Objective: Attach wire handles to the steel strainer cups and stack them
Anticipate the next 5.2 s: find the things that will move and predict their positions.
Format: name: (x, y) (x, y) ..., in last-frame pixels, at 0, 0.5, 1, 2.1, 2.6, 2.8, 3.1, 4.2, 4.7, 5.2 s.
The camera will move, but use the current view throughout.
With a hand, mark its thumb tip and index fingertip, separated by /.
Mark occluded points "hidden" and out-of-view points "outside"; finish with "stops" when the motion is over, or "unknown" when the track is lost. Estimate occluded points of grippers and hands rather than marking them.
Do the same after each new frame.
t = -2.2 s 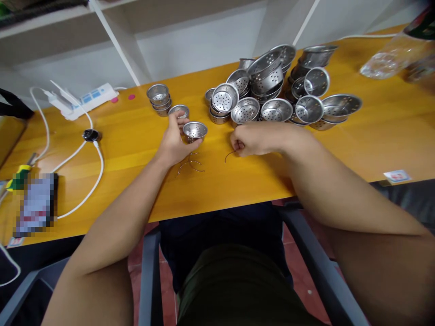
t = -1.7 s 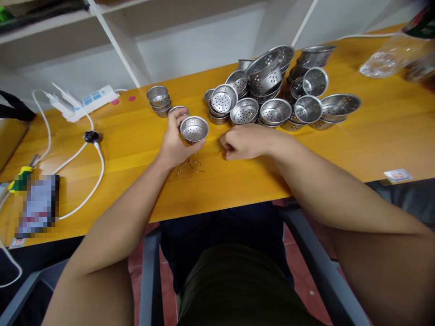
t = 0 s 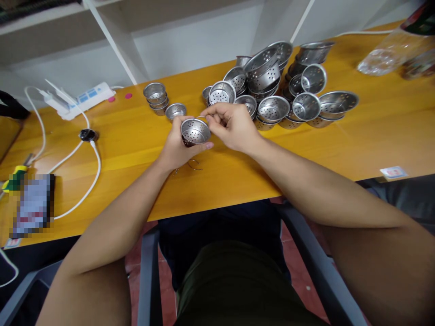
perforated steel strainer cup: (195, 132) (196, 134) (193, 134) (190, 129) (187, 128) (202, 90) (358, 19) (314, 100) stops
thin curved wire handle: (197, 118) (196, 126) (200, 132) (198, 125) hidden hidden hidden hidden hidden hidden
thin curved wire handle: hidden hidden hidden hidden hidden hidden hidden hidden (184, 152) (196, 147)
left hand: (209, 151)/(194, 120) (213, 150)/(196, 122) (205, 148)/(196, 124) (203, 145)/(189, 117) (202, 145)/(186, 115) (198, 144)/(186, 113) (195, 135)/(188, 115) (182, 138)/(173, 127) (185, 129)/(163, 103) (191, 129)/(167, 102)
right hand: (205, 119)/(197, 119) (201, 125)/(193, 125) (201, 142)/(205, 136) (200, 132)/(197, 120) (202, 141)/(193, 136) (210, 118)/(209, 109) (330, 57)/(341, 51) (279, 110)/(270, 99) (191, 162)/(190, 163) (207, 155)/(206, 157)

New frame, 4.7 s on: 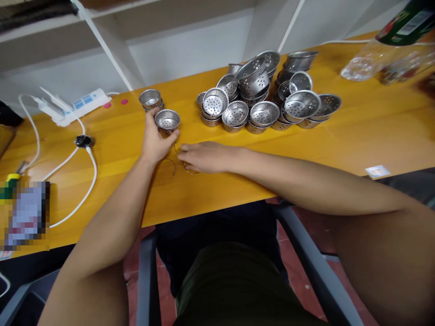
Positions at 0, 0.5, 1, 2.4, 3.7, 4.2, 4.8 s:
perforated steel strainer cup: (167, 121) (171, 122) (171, 122) (178, 131) (185, 138) (181, 136) (180, 135)
thin curved wire handle: (181, 156) (192, 151) (188, 130) (185, 118) (187, 128) (184, 136) (183, 137)
left hand: (182, 133)/(159, 109) (187, 134)/(163, 108) (187, 139)/(165, 111) (198, 146)/(177, 117) (202, 150)/(190, 127) (198, 151)/(186, 125) (197, 147)/(183, 124)
right hand: (188, 166)/(187, 167) (204, 159)/(202, 161) (186, 134)/(189, 133) (188, 126)/(186, 121) (185, 126)/(188, 129) (188, 147)/(193, 136) (186, 143)/(189, 136)

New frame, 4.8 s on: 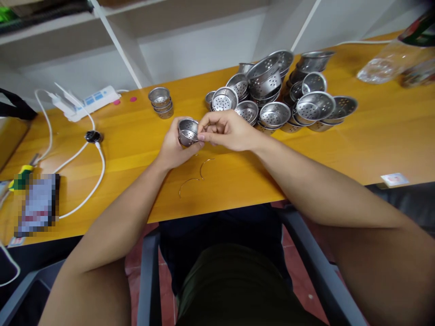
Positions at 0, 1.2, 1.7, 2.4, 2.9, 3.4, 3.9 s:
perforated steel strainer cup: (189, 132) (194, 107) (347, 59) (311, 79) stops
perforated steel strainer cup: (162, 104) (162, 104) (162, 104) (162, 104) (159, 106) (173, 117) (194, 126)
perforated steel strainer cup: (164, 112) (164, 112) (164, 112) (164, 112) (162, 114) (178, 126) (186, 129)
perforated steel strainer cup: (159, 95) (159, 95) (159, 95) (159, 95) (155, 99) (168, 111) (203, 123)
left hand: (204, 146)/(191, 122) (199, 148)/(182, 114) (194, 134)/(180, 115) (190, 131)/(176, 113) (167, 123)/(152, 107) (180, 132)/(159, 109) (203, 141)/(187, 105)
right hand: (195, 141)/(197, 134) (203, 130)/(199, 121) (337, 81)/(330, 75) (311, 89)/(319, 63) (304, 79)/(305, 60) (188, 133)/(182, 114) (186, 142)/(188, 111)

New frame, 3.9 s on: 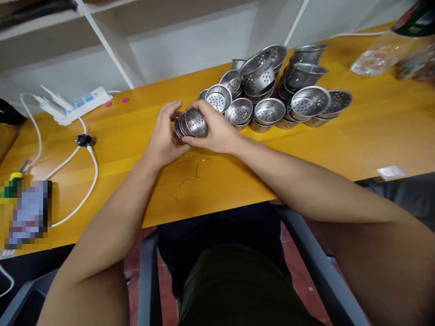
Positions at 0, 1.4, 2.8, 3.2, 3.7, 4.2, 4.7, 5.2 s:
perforated steel strainer cup: (186, 126) (180, 128) (149, 110) (161, 114) (166, 116) (161, 118) (163, 122) (177, 123)
perforated steel strainer cup: (179, 129) (169, 135) (149, 134) stops
perforated steel strainer cup: (196, 123) (191, 121) (192, 135) stops
thin curved wire handle: (186, 156) (186, 156) (186, 156) (186, 156) (186, 160) (176, 148) (183, 112) (187, 109)
left hand: (197, 141)/(179, 105) (196, 149)/(184, 121) (168, 120)/(142, 101) (180, 125)/(156, 102) (185, 129)/(161, 106) (178, 128)/(160, 100) (186, 133)/(161, 110) (194, 141)/(171, 106)
right hand: (180, 143)/(181, 111) (184, 140)/(183, 116) (182, 154)/(181, 150) (202, 153)/(196, 160) (197, 161)/(193, 165) (191, 148)/(184, 149) (188, 118)/(186, 115) (191, 115)/(187, 111)

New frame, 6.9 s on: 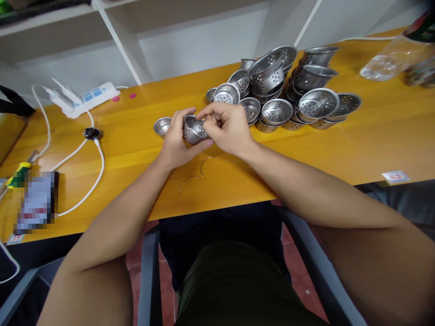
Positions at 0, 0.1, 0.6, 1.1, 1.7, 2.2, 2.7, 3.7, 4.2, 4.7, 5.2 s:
perforated steel strainer cup: (194, 129) (196, 130) (186, 129) (186, 129) (188, 126) (179, 122) (165, 111) (150, 113) (143, 113) stops
perforated steel strainer cup: (162, 127) (162, 127) (162, 127) (162, 127) (162, 127) (162, 127) (162, 127) (162, 127) (168, 123) (168, 122) (175, 110)
perforated steel strainer cup: (203, 129) (203, 129) (203, 129) (203, 129) (203, 129) (203, 129) (202, 131) (195, 135) (198, 133) stops
left hand: (211, 150)/(195, 111) (210, 150)/(196, 111) (203, 143)/(191, 111) (203, 144)/(190, 112) (202, 143)/(189, 112) (194, 133)/(179, 104) (181, 118)/(157, 96) unknown
right hand: (198, 122)/(196, 123) (198, 121)/(197, 122) (194, 130)/(197, 131) (195, 133)/(198, 131) (193, 136)/(197, 132) (197, 134)/(188, 124) (202, 133)/(195, 128) (201, 144)/(202, 142) (205, 141)/(202, 139) (214, 161)/(216, 166) (211, 168)/(210, 169)

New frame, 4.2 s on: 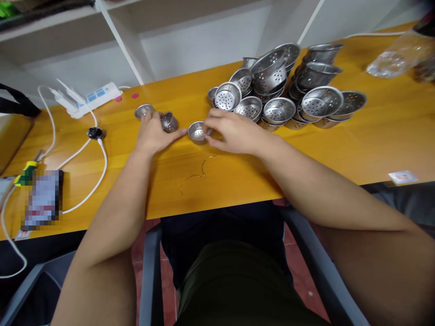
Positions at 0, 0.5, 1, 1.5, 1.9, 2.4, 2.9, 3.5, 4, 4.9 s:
perforated steel strainer cup: (169, 122) (169, 122) (176, 110) (181, 119) (191, 122) (199, 126) (198, 129) (193, 126) (190, 127) (163, 117)
thin curved wire handle: (205, 161) (205, 166) (204, 168) (209, 117) (206, 97) (201, 110) (198, 124) (195, 128) (192, 129) hidden
left hand: (182, 133)/(163, 117) (177, 134)/(165, 122) (185, 124)/(166, 102) (193, 139)/(178, 107) (199, 142)/(188, 113) (204, 148)/(194, 116) (214, 149)/(201, 116) (204, 143)/(197, 118) (205, 144)/(194, 114) (173, 125)/(155, 111)
right hand: (207, 140)/(203, 139) (215, 160)/(217, 165) (212, 168)/(212, 168) (199, 128)/(212, 127) (201, 109)/(209, 107) (201, 116)/(204, 114) (196, 121)/(202, 120) (197, 138)/(204, 130) (193, 141)/(202, 130) (189, 180)/(192, 184)

